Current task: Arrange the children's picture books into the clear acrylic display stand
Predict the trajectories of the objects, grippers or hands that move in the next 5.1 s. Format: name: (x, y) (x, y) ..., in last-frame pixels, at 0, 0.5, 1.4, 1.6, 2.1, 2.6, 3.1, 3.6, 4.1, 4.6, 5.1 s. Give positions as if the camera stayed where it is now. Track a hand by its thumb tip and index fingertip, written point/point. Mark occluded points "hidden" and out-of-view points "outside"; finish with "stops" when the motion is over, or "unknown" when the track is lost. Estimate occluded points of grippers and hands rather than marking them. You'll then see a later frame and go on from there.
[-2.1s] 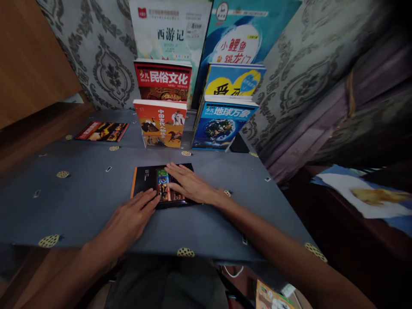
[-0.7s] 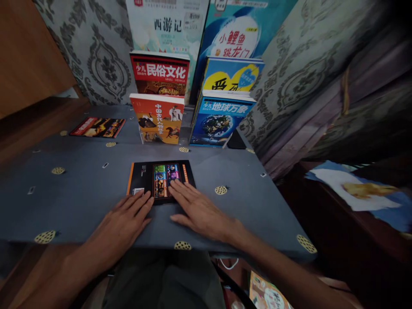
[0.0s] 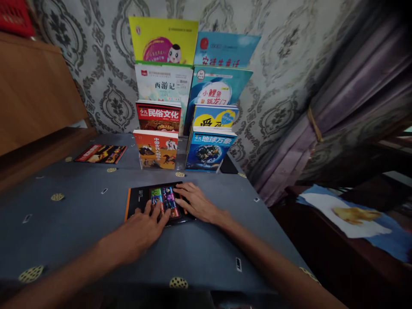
orange and black animal book with lion cover: (159, 203) (158, 191) (143, 169) (145, 170) (141, 185) (149, 179) (152, 163) (156, 146) (161, 142) (159, 149) (158, 149)
left hand: (145, 233)/(170, 212) (141, 198)/(148, 200) (128, 176)/(135, 177) (130, 178)/(137, 179) (129, 178)/(138, 170) (137, 169)/(143, 162) (139, 160)/(144, 156) (141, 151)/(142, 149) stops
right hand: (174, 199)/(171, 191) (186, 185)/(175, 188) (161, 177)/(167, 184) (163, 183)/(170, 190) (171, 180)/(161, 176) (175, 171)/(166, 164) (174, 164)/(168, 155) (174, 152)/(170, 154) (177, 153)/(176, 148) (175, 156)/(174, 151) (176, 157)/(172, 152)

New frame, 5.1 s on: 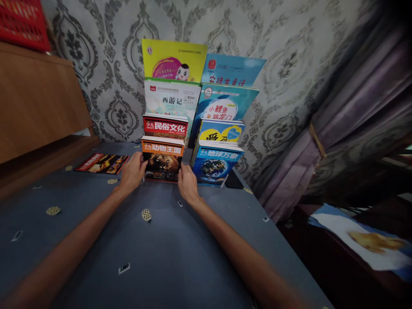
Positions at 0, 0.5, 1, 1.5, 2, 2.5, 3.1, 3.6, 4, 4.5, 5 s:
right hand: (180, 170)/(175, 164) (181, 170)/(176, 164) (181, 170)/(176, 165) (180, 170)/(176, 164) (179, 170)/(180, 160) (178, 165)/(176, 160) (179, 163)/(177, 160) (179, 164)/(179, 159) (179, 165)/(183, 155) (182, 165)/(183, 159) (167, 176)/(168, 158)

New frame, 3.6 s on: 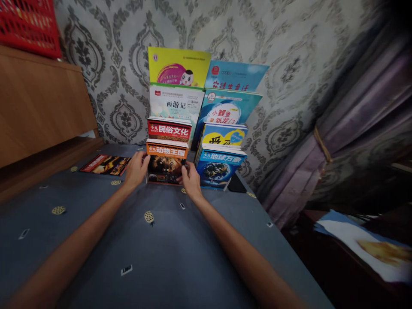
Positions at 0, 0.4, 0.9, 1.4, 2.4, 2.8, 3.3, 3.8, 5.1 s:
red and black landmarks book with sunset cover: (106, 165) (106, 165) (106, 165) (106, 165) (106, 164) (106, 165) (105, 165) (105, 165) (119, 187)
left hand: (148, 156)/(150, 157) (148, 156)/(150, 155) (148, 156)/(150, 155) (148, 156)/(149, 155) (128, 172)/(125, 168) (127, 174)/(125, 168) (129, 177)/(128, 170) (119, 179)/(119, 181) (113, 188)/(112, 178)
right hand: (182, 166)/(182, 162) (182, 168)/(186, 158) (185, 168)/(186, 162) (170, 178)/(171, 161) (170, 180)/(172, 161) stops

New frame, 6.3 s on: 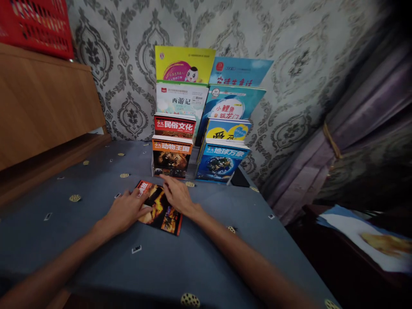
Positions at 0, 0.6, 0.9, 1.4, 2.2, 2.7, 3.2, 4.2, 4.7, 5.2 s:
red and black landmarks book with sunset cover: (158, 207) (177, 220) (177, 220) (179, 219) (176, 219) (174, 218) (175, 220) (176, 218) (176, 217) (179, 216)
left hand: (149, 207)/(149, 195) (157, 207)/(159, 207) (158, 207)/(156, 210) (188, 218)/(190, 202) (161, 205)/(163, 201) (163, 202)/(163, 200) (177, 225)/(183, 212) (159, 239)/(161, 228) (162, 234)/(166, 234) (153, 224)/(155, 226)
right hand: (164, 185)/(158, 175) (161, 204)/(152, 192) (182, 205)/(175, 191) (191, 205)/(183, 191) (157, 230)/(152, 207) (190, 224)/(191, 205) (192, 224)/(191, 207) (189, 245)/(184, 231) (185, 246)/(183, 239) (198, 228)/(196, 223)

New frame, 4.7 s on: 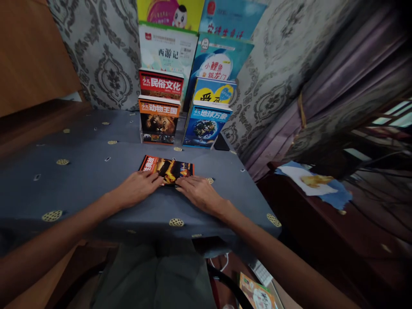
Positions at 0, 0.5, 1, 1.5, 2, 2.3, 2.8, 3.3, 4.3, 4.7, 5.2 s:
red and black landmarks book with sunset cover: (166, 171) (169, 167) (161, 146) (162, 170) (164, 175) (164, 177) (164, 177) (162, 176) (162, 178) (163, 179) (163, 185)
left hand: (155, 185)/(158, 185) (146, 172)/(148, 177) (142, 147)/(151, 148) (145, 152)/(143, 142) (150, 161)/(154, 153) (151, 162)/(155, 154) (150, 162)/(154, 155) (150, 162)/(153, 157) (152, 174)/(155, 165) (152, 174)/(155, 164) (151, 190)/(157, 171)
right hand: (174, 190)/(173, 187) (185, 175)/(184, 174) (170, 160)/(173, 165) (171, 167)/(173, 163) (176, 163)/(175, 163) (159, 162)/(155, 155) (169, 162)/(167, 155) (177, 199)/(172, 180) (171, 189)/(168, 181) (165, 163)/(160, 157) (167, 170)/(160, 162)

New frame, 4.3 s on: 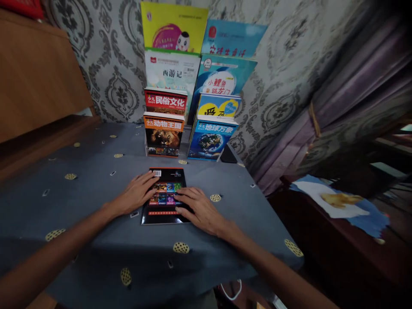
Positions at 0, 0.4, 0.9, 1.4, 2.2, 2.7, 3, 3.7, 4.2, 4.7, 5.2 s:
red and black landmarks book with sunset cover: (165, 195) (167, 194) (167, 202) (166, 203) (170, 166) (169, 153) (169, 155) (168, 168) (165, 173) (167, 168) (167, 147)
left hand: (155, 190)/(159, 179) (155, 189)/(159, 179) (154, 207)/(160, 187) (145, 249)/(161, 206) (146, 159)/(154, 161) (159, 151)/(161, 149) (163, 161)/(165, 160) (161, 174)/(166, 163) (156, 177)/(164, 161) (155, 172)/(160, 169) (153, 152)/(156, 147)
right hand: (175, 208)/(171, 198) (169, 178)/(164, 171) (170, 185)/(164, 177) (170, 187)/(165, 178) (192, 166)/(175, 172) (188, 125)/(179, 129) (191, 124)/(181, 133) (176, 174)/(173, 167) (175, 177)/(173, 163) (179, 171)/(176, 166) (182, 153)/(179, 154)

